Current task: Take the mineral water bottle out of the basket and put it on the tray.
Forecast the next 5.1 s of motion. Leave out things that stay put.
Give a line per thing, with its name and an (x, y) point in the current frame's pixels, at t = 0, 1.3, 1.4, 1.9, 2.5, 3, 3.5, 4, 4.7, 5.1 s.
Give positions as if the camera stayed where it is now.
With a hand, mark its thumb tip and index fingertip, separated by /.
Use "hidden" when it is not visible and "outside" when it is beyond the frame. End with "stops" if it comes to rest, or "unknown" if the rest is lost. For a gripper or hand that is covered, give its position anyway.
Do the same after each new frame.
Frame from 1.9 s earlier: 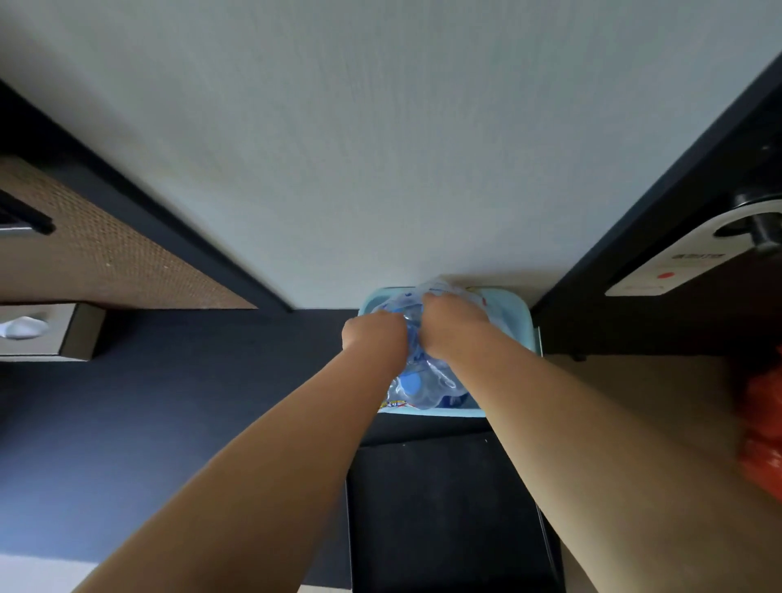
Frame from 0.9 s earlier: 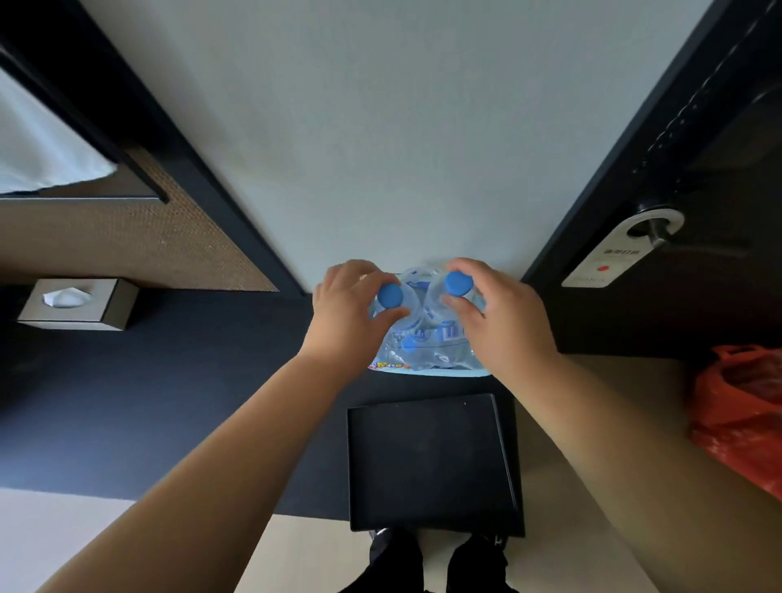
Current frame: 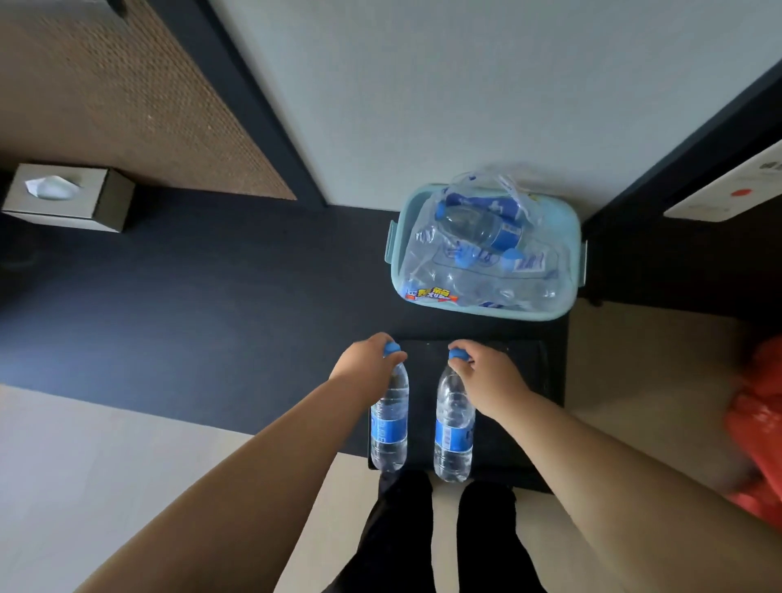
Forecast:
water bottle with blue cap: (455, 422) (424, 412) stops
water bottle with blue cap: hidden hidden hidden hidden hidden (485, 264) (517, 223) (493, 391) (458, 415) (461, 410)
water bottle with blue cap: hidden hidden hidden (509, 267) (514, 263) (525, 263) (584, 221) (557, 395) (494, 412) (507, 415)
clear printed plastic wrap: (480, 247) (471, 240) (478, 240) (495, 238) (496, 241) (503, 249) stops
left hand: (399, 352)/(391, 350) (433, 219)/(433, 210) (454, 207)/(461, 208) (467, 281)/(464, 268) (469, 266)/(453, 239) (488, 261)/(476, 251) (519, 201)/(509, 172) (506, 324)/(493, 309) (462, 356)/(446, 344) (453, 342)/(435, 328)
right hand: (452, 359)/(448, 349) (496, 224)/(488, 227) (510, 218)/(500, 224) (497, 275)/(508, 263) (499, 262)/(510, 257) (510, 258)/(518, 254) (556, 206)/(575, 186) (536, 338)/(543, 327) (490, 353)/(492, 355) (489, 354)/(495, 344)

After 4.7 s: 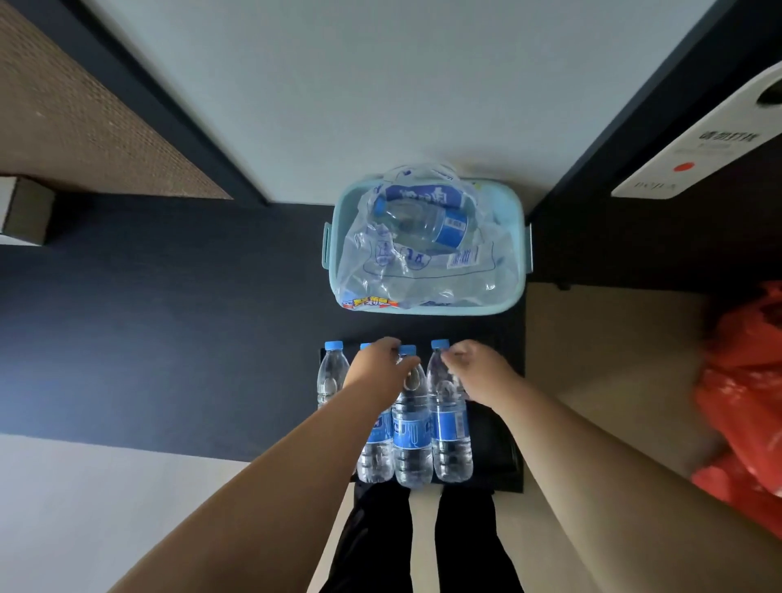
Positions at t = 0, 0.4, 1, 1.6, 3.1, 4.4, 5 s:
water bottle with blue cap: (448, 413) (454, 415) (478, 416) stops
water bottle with blue cap: (424, 223) (424, 223) (424, 223) (424, 223) (366, 290) (436, 254) (432, 257)
clear printed plastic wrap: (422, 242) (422, 242) (419, 243) (411, 258) (405, 256) (409, 268) (407, 276)
left hand: (414, 356)/(399, 344) (396, 344)/(380, 329) (407, 208)/(386, 209) (351, 277)/(339, 285) (362, 302)/(345, 278) (384, 252)/(386, 237) (384, 273)/(384, 244)
right hand: (443, 351)/(448, 352) (436, 354)/(444, 342) (415, 206)/(429, 188) (390, 258)/(396, 236) (363, 295)/(342, 271) (435, 231)/(444, 212) (431, 235)/(437, 217)

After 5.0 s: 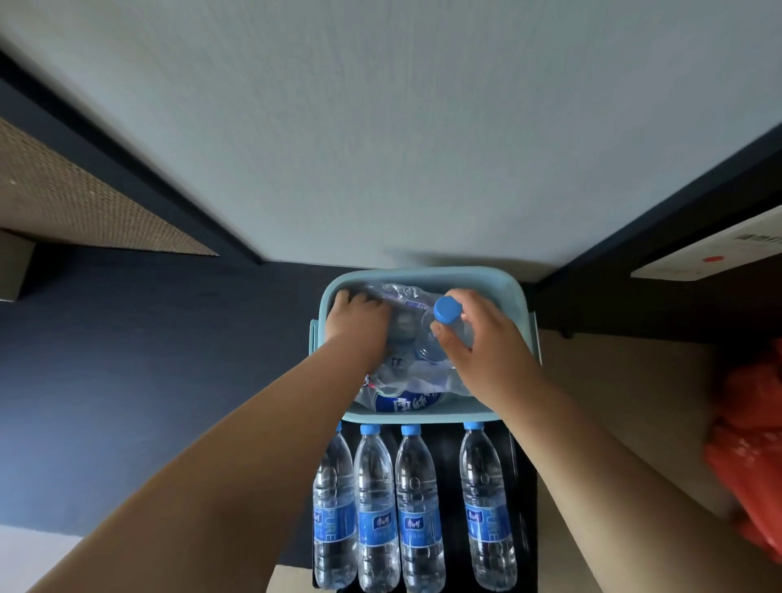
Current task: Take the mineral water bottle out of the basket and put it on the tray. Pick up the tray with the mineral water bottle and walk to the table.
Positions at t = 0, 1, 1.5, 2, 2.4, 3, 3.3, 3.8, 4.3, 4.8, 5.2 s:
water bottle with blue cap: hidden (369, 352) (377, 520) outside outside (386, 504) (383, 524) (391, 531) stops
water bottle with blue cap: (437, 334) (442, 374) (509, 533) (538, 523) outside (464, 496) (464, 518) (466, 518) (463, 504) stops
clear printed plastic wrap: (409, 348) (407, 367) (431, 459) (444, 500) (442, 543) (411, 349) stops
left hand: (385, 346)/(385, 312) (381, 339)/(368, 324) (374, 495)/(383, 484) outside/(349, 563) outside (376, 445)/(375, 437) (383, 451)/(375, 436) (394, 451)/(376, 438) (406, 502)/(372, 452) (333, 516)/(292, 497) (358, 522)/(325, 511)
right hand: (439, 323)/(445, 299) (442, 367)/(450, 335) (525, 511)/(521, 455) (591, 535)/(577, 454) outside (460, 449)/(472, 440) (454, 465)/(465, 449) (458, 467)/(463, 454) (464, 485)/(472, 455) (504, 511)/(535, 480) (469, 499)/(514, 483)

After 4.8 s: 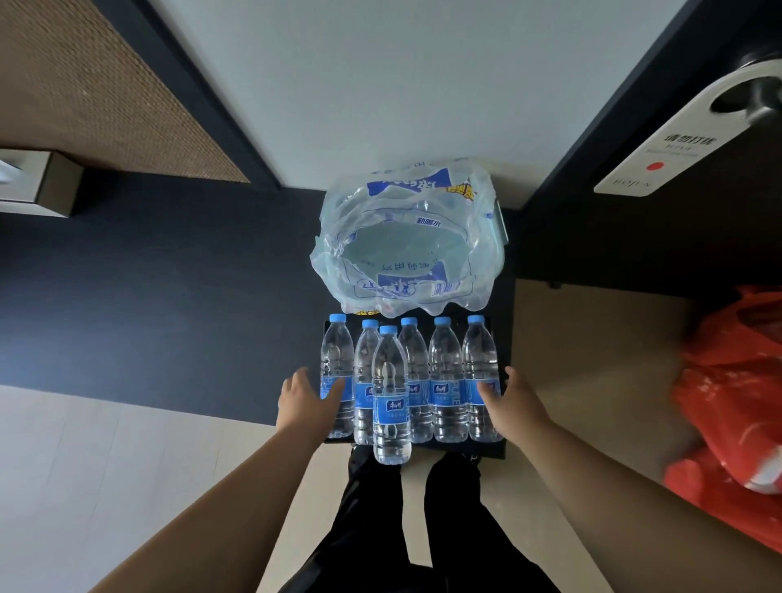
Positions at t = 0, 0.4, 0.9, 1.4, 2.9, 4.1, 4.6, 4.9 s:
water bottle with blue cap: (336, 375) (336, 375) (359, 367) (412, 365) (251, 485) hidden hidden hidden
water bottle with blue cap: (365, 383) (365, 383) (383, 364) (467, 364) hidden hidden hidden hidden
water bottle with blue cap: (417, 383) (417, 383) (436, 383) (463, 384) (421, 418) outside outside outside
water bottle with blue cap: (481, 379) (481, 379) (493, 375) (531, 383) (506, 466) outside outside outside
water bottle with blue cap: (391, 396) (391, 396) (411, 398) (437, 398) (387, 429) outside outside outside
water bottle with blue cap: (447, 380) (447, 380) (465, 383) (494, 387) (461, 420) outside outside outside
black rectangular tray: (415, 386) (414, 387) (426, 389) (454, 386) (415, 412) outside outside outside
left hand: (341, 377)/(307, 369) (361, 384)/(333, 388) (382, 380)/(345, 378) (416, 377)/(363, 370) (353, 385)/(315, 380) outside outside outside
right hand: (479, 381)/(507, 365) (452, 374)/(491, 374) (475, 369)/(511, 380) (507, 375)/(531, 377) (489, 395)/(535, 388) outside/(302, 517) outside outside

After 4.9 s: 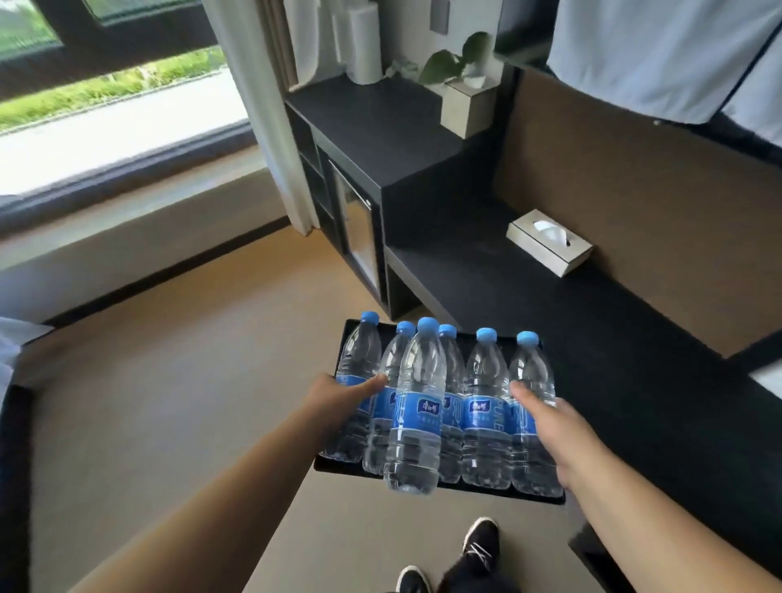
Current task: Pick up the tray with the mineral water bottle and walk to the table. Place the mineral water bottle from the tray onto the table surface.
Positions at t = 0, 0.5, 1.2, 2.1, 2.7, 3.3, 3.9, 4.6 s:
water bottle with blue cap: (357, 384) (299, 291) (238, 196) (266, 112) (316, 86) (345, 86) (336, 85) (332, 85)
water bottle with blue cap: (389, 399) (332, 316) (272, 227) (290, 148) (332, 122) (354, 123) (345, 122) (346, 129)
water bottle with blue cap: (450, 405) (373, 287) (294, 187) (306, 114) (346, 92) (359, 100) (351, 100) (351, 99)
water bottle with blue cap: (533, 413) (422, 260) (322, 154) (328, 92) (360, 62) (364, 75) stops
water bottle with blue cap: (418, 408) (353, 310) (285, 214) (300, 136) (339, 112) (354, 117) (347, 115) (347, 122)
water bottle with blue cap: (486, 410) (404, 292) (323, 195) (328, 127) (365, 110) (373, 124) (365, 123) (363, 124)
black rectangular tray: (442, 410) (380, 319) (313, 231) (321, 159) (358, 141) (371, 149) (361, 149) (361, 155)
left hand: (396, 379)/(365, 395) (329, 287)/(310, 312) (259, 190)/(251, 227) (283, 114)/(270, 136) (330, 94)/(318, 110) (355, 96)/(344, 111) (346, 90)/(335, 113) (347, 98)/(334, 114)
right hand: (512, 376)/(541, 388) (415, 260)/(434, 283) (325, 163)/(358, 193) (338, 107)/(362, 134) (375, 100)/(377, 115) (383, 116)/(383, 129) (374, 119)/(375, 134) (375, 130)/(379, 145)

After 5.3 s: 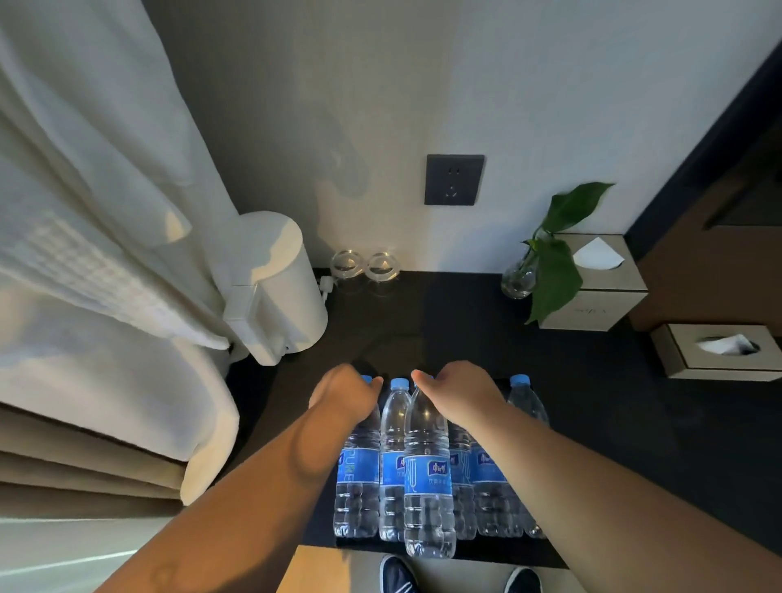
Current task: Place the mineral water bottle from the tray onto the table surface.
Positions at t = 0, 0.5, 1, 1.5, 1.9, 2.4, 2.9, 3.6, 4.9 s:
water bottle with blue cap: (358, 462) (365, 454) (428, 310) (454, 242) (445, 238) stops
water bottle with blue cap: (393, 461) (393, 461) (393, 461) (393, 461) (393, 461) (393, 461) (397, 465) (425, 338) (437, 280)
water bottle with blue cap: (461, 467) (461, 467) (461, 467) (461, 467) (461, 467) (461, 467) (446, 460) (471, 335) (478, 282)
water bottle with blue cap: (429, 471) (435, 468) (474, 303) (488, 247) (484, 238) stops
left hand: (379, 377)/(362, 397) (384, 373)/(380, 376) (425, 257)/(413, 250) (442, 223)/(430, 213) (439, 233)/(420, 220) (420, 370)/(391, 388) (418, 385)/(403, 400) (438, 274)/(416, 292) (466, 346)/(447, 353)
right hand: (415, 370)/(444, 406) (427, 369)/(470, 380) (465, 253)/(481, 266) (483, 223)/(483, 217) (487, 225)/(490, 199) (463, 368)/(472, 373) (424, 377)/(455, 387) (464, 289)/(479, 294) (497, 354)/(513, 349)

